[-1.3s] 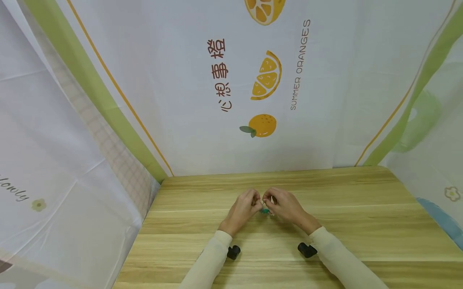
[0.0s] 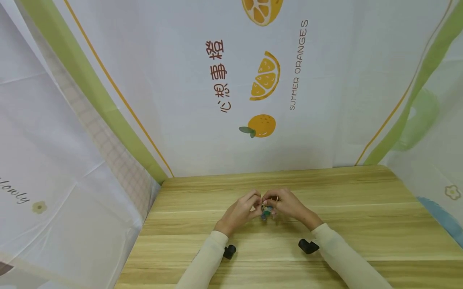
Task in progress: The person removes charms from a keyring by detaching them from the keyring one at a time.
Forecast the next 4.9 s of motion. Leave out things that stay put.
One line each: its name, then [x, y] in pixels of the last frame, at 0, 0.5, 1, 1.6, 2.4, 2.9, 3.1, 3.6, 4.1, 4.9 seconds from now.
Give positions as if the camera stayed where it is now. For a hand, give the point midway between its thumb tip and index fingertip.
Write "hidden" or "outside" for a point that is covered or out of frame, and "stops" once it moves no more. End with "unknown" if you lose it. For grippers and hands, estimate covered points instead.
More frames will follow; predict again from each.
left hand: [258, 207] [257, 203] [259, 204] [257, 202] [258, 201] stops

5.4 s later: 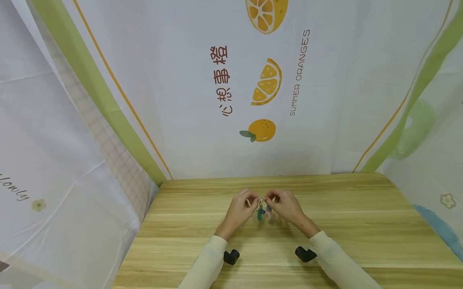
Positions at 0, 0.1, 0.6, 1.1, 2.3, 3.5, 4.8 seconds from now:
keyring with blue and green charms: [260, 211] [260, 211] [259, 211] [259, 211] [262, 210] [251, 208] [252, 209]
pink and gray figurine charm: [268, 211] [269, 211] [267, 210] [268, 211] [267, 209] [270, 206] [283, 193]
right hand: [261, 200] [262, 200] [260, 200] [260, 201] [260, 199] [265, 196] [281, 185]

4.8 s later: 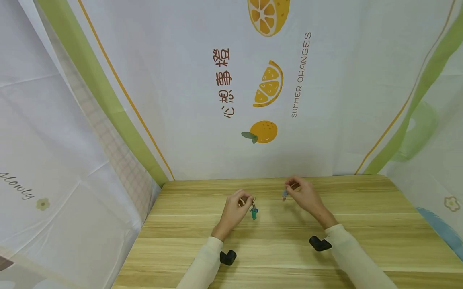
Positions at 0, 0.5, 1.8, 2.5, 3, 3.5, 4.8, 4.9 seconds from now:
pink and gray figurine charm: [284, 194] [292, 191] [309, 187] [318, 189] [322, 190] [326, 191] stops
right hand: [283, 186] [291, 183] [310, 178] [318, 179] [323, 180] [330, 182] [340, 192] [340, 192]

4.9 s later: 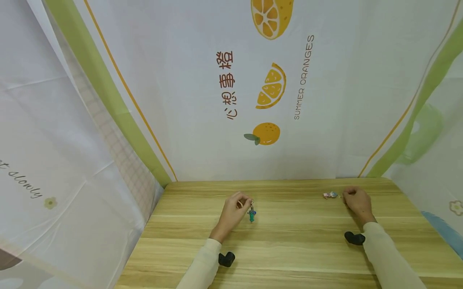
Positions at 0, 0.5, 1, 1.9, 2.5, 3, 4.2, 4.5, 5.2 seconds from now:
keyring with blue and green charms: [252, 213] [252, 213] [253, 212] [256, 211] [257, 211] stops
right hand: [343, 194] [340, 192] [319, 188] [268, 199] [256, 209] [259, 208] [261, 203] [260, 203] [258, 205]

